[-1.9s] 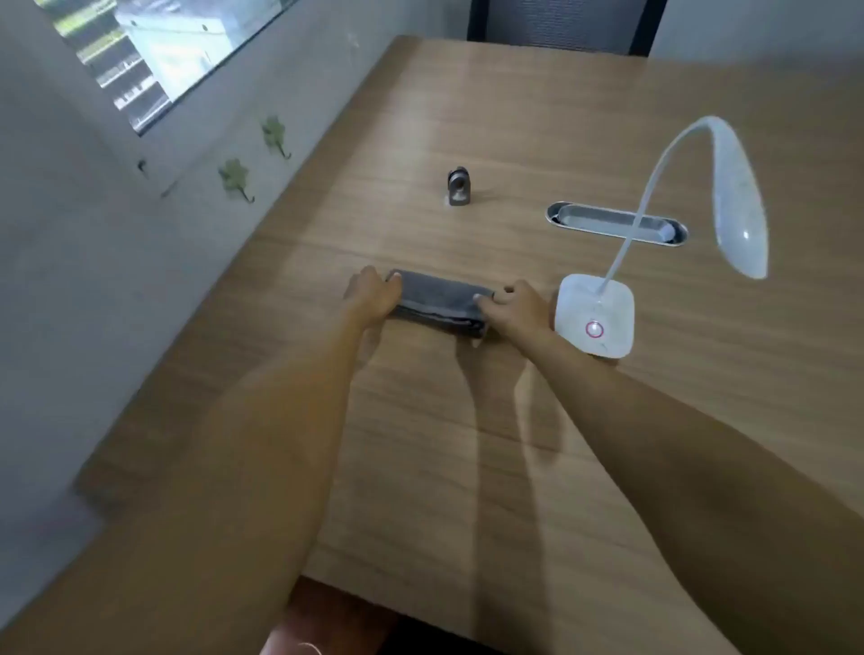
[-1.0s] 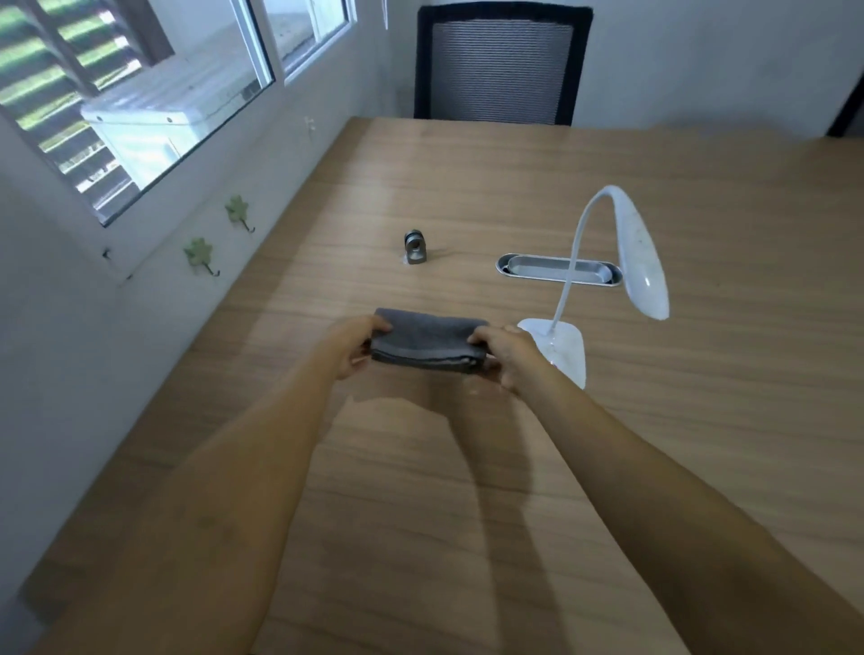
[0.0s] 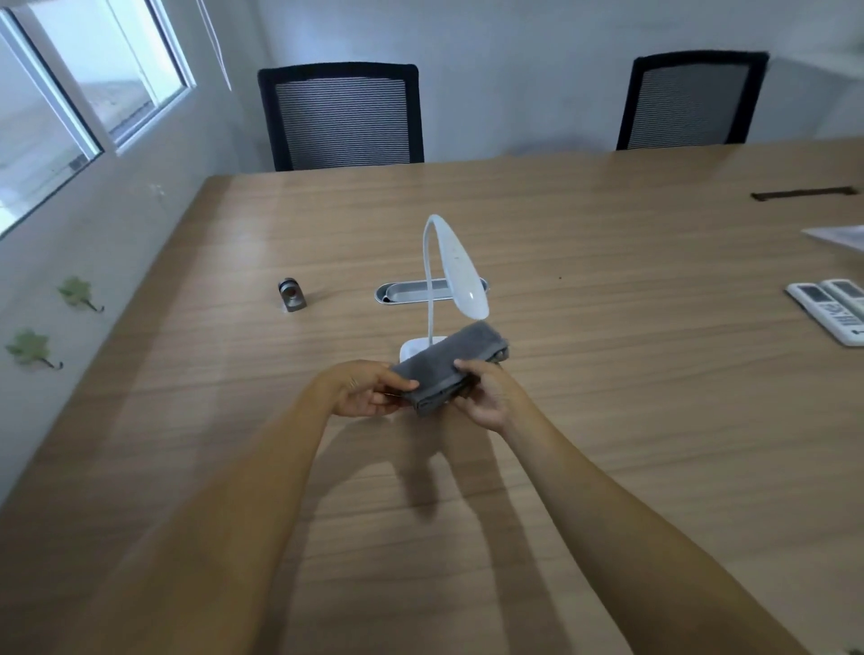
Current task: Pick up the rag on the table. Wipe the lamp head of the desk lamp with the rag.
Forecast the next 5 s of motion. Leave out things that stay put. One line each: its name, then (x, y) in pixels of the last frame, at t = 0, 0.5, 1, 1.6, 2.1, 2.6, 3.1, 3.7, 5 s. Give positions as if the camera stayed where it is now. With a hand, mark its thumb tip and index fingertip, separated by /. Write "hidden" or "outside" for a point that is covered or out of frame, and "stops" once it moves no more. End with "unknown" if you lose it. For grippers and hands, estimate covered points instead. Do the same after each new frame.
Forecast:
folded gray rag: (448, 365) (511, 338) (481, 224) (502, 234) (514, 276) (516, 299) (473, 286) (482, 291) (454, 352)
left hand: (417, 390)/(419, 380) (420, 318)/(409, 309) (429, 213)/(442, 246) (435, 214)/(439, 248) (433, 218)/(437, 248) (432, 217)/(437, 249) (435, 217)/(439, 251) (434, 218)/(443, 251) (448, 208)/(442, 248)
right hand: (451, 362)/(447, 351) (514, 328)/(521, 299) (508, 243)/(478, 204) (521, 246)/(498, 214) (548, 284)/(512, 257) (548, 309)/(508, 282) (515, 292)/(478, 283) (526, 298)/(485, 278) (478, 348)/(452, 337)

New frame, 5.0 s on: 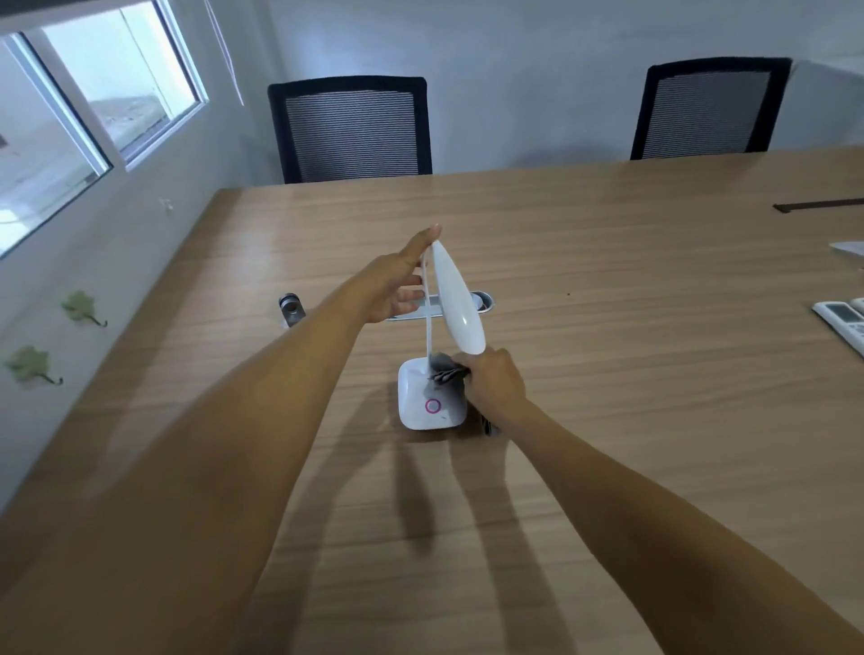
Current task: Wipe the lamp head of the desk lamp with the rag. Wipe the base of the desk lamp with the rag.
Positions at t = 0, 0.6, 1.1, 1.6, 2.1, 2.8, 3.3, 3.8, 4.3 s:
folded gray rag: (452, 374) (431, 375) (420, 385) (423, 436) (421, 461) (494, 388) (454, 395) (457, 388) (472, 395)
right hand: (477, 371)/(451, 358) (445, 367)/(422, 374) (435, 384)/(412, 374) (414, 406)/(402, 401) (405, 426)/(389, 428) (482, 355)/(476, 355) (459, 383)/(479, 364) (475, 386)/(472, 384) (486, 386)/(482, 382)

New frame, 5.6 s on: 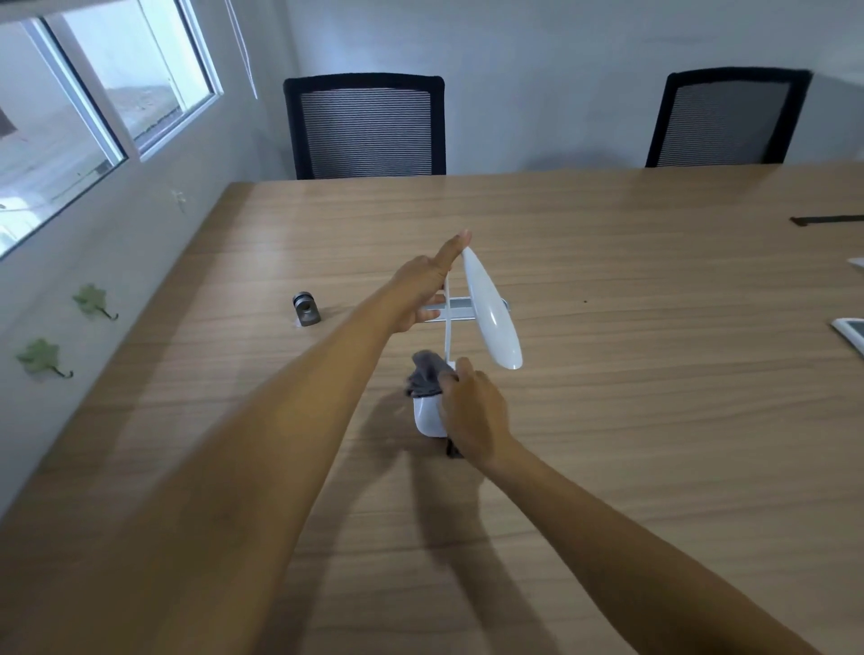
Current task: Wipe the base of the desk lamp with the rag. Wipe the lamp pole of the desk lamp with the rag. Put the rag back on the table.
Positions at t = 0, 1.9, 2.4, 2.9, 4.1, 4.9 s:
folded gray rag: (429, 377) (488, 358) (479, 366) (471, 372) (500, 403) (279, 497)
left hand: (472, 226)/(459, 268) (443, 412)/(424, 377) (444, 406)/(423, 372) (441, 407)/(422, 375) (449, 380)/(441, 400) (260, 481)/(249, 489)
right hand: (445, 427)/(444, 418) (497, 340)/(489, 337) unknown

